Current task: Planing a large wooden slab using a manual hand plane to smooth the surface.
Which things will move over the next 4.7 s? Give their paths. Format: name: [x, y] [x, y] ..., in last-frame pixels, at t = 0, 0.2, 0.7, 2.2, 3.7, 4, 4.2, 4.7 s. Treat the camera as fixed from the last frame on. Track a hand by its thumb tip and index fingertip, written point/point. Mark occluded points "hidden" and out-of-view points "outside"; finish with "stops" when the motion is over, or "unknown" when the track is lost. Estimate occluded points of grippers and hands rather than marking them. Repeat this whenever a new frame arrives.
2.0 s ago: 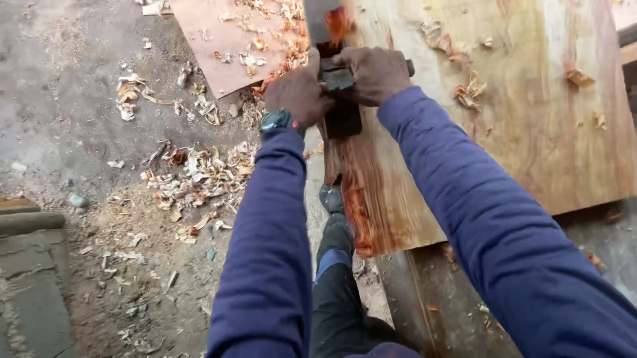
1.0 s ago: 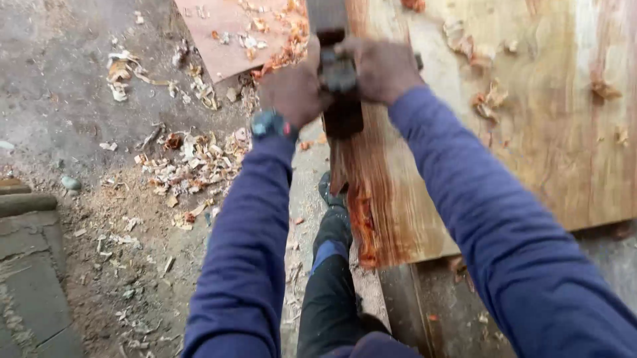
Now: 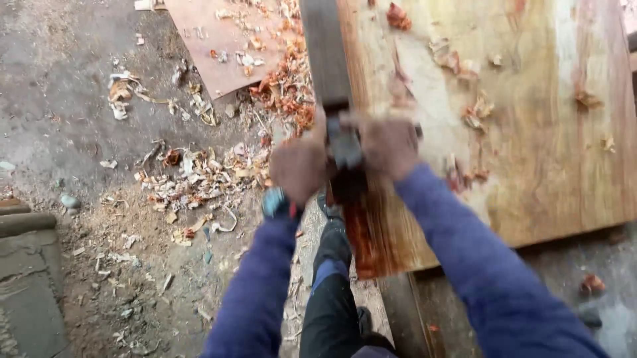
dark wooden hand plane with crossbar handle: [336, 107] [375, 286] [322, 10] [391, 138] [382, 11] [382, 11] [382, 11] [375, 54]
large wooden slab with reddish edge: [473, 94] [473, 94] [473, 94] [473, 94] [445, 130] [415, 146] [419, 117] [453, 105]
left hand: [328, 155]/[316, 126] [364, 322]/[356, 284] [314, 45]/[291, 38] [352, 184]/[348, 148] [312, 191]/[314, 190] [274, 197]/[277, 204] [278, 177]/[278, 182] [372, 130]/[335, 71]
right hand: [360, 128]/[344, 119] [374, 330]/[382, 288] [343, 22]/[347, 14] [369, 179]/[369, 156] unknown

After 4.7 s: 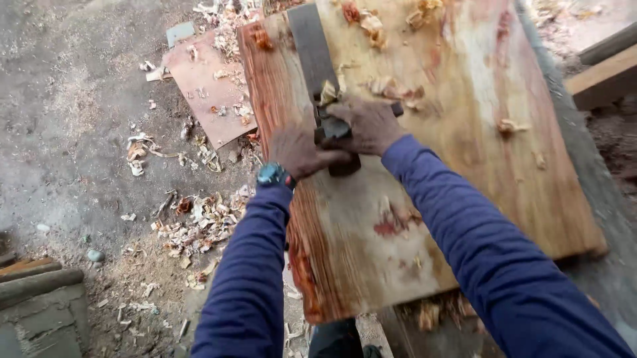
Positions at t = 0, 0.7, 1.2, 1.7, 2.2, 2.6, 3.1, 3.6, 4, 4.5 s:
dark wooden hand plane with crossbar handle: [324, 94] [365, 191] [331, 86] [395, 320] [333, 44] [346, 161] [364, 241] [316, 7] [317, 55] [380, 316]
left hand: [348, 157]/[310, 108] [350, 238]/[347, 196] [346, 138]/[316, 121] [387, 357]/[373, 315] [331, 88]/[313, 41] [341, 204]/[330, 204] [356, 299]/[347, 249] [314, 59]/[298, 29] [323, 108]/[305, 66] [367, 347]/[361, 311]
right hand: [327, 135]/[329, 106] [374, 225]/[393, 219] [360, 105]/[367, 100] outside/[410, 301] [326, 71]/[340, 40] [356, 179]/[359, 147] [396, 274]/[399, 272] [306, 37]/[327, 10] [318, 96]/[332, 53] [389, 342]/[401, 294]

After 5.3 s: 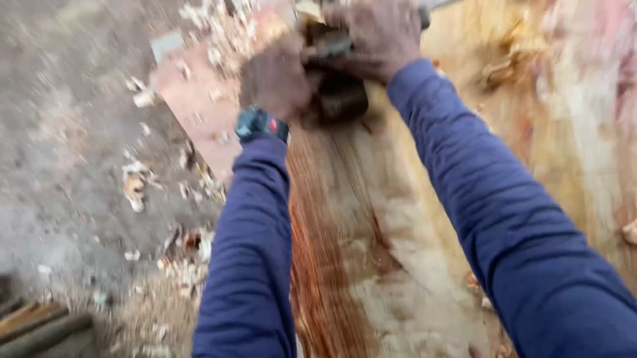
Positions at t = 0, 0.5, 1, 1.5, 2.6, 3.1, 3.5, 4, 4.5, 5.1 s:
dark wooden hand plane with crossbar handle: [323, 25] [358, 223] [384, 306] [310, 40] outside [325, 122] [309, 53] [399, 289] [403, 251] [345, 83]
left hand: [316, 66]/[298, 57] [353, 278]/[340, 234] outside/[367, 307] [313, 102]/[295, 91] outside [315, 201]/[305, 158] [308, 101]/[287, 60] [383, 338]/[375, 291] [374, 312]/[383, 268] [351, 135]/[321, 82]
right hand: [327, 62]/[336, 23] [379, 258]/[383, 202] outside/[407, 316] [299, 94]/[339, 46] outside/[416, 343] [369, 156]/[369, 140] [299, 93]/[324, 26] [400, 357]/[435, 298] [430, 286]/[428, 266] [341, 121]/[361, 60]

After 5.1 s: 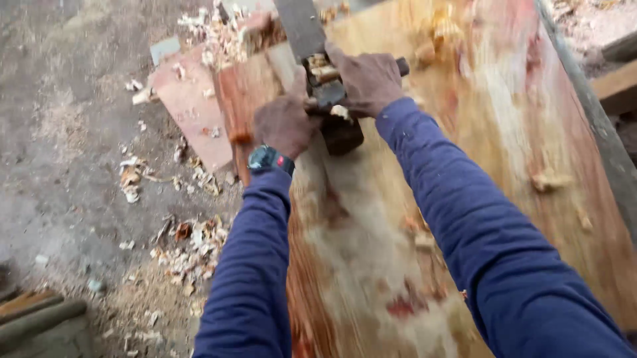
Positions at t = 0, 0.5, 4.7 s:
dark wooden hand plane with crossbar handle: [318, 68] outside [336, 265]
left hand: [325, 112]/[299, 67] outside outside
right hand: [316, 99]/[331, 50] outside/[427, 357] [416, 336]/[398, 284]

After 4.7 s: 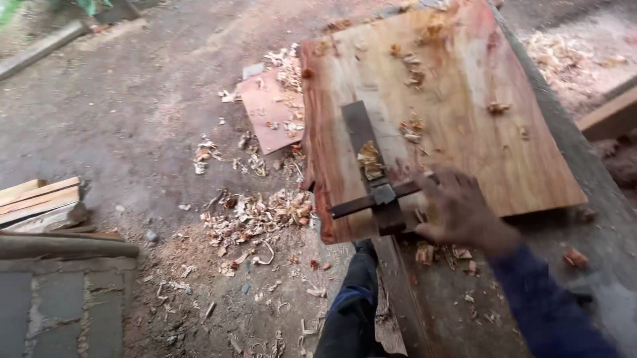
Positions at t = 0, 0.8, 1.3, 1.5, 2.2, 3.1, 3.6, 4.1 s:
dark wooden hand plane with crossbar handle: [372, 167] [393, 285] [363, 80] [359, 72] [374, 279] [351, 86] [353, 98] [405, 282]
left hand: outside/[260, 332] [380, 335]/[373, 295] [366, 114]/[352, 99] [362, 106]/[344, 95] [373, 252]/[353, 228] [354, 118]/[341, 92] [351, 136]/[351, 88] [383, 329]/[383, 314]
right hand: [414, 234]/[408, 182] [423, 324]/[410, 283] [379, 96]/[376, 90] [360, 84]/[367, 69] [388, 340]/[400, 305] [355, 99]/[368, 84] [356, 124]/[359, 103] [424, 337]/[423, 295]

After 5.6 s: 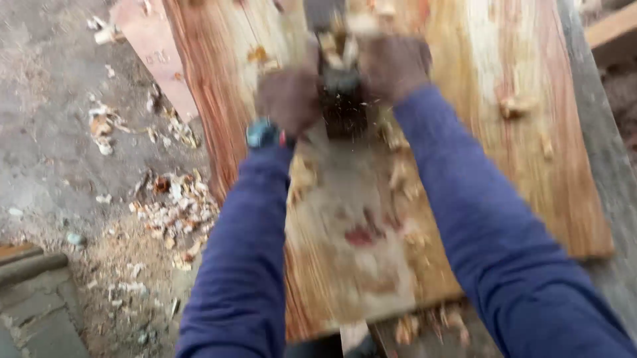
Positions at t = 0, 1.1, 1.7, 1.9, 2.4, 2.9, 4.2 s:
dark wooden hand plane with crossbar handle: [333, 42] [335, 56] [330, 162] [361, 310] [330, 105] [325, 75] [312, 38]
left hand: [329, 107]/[314, 60] [336, 102]/[316, 98] [323, 217]/[314, 175] outside/[339, 318] [311, 166]/[304, 106] [326, 136]/[305, 119] [310, 66]/[283, 51]
right hand: [369, 65]/[383, 69] [366, 61]/[355, 45] [364, 193]/[352, 162] [392, 355]/[384, 311] [368, 115]/[347, 90] [357, 99]/[348, 63] [327, 43]/[340, 40]

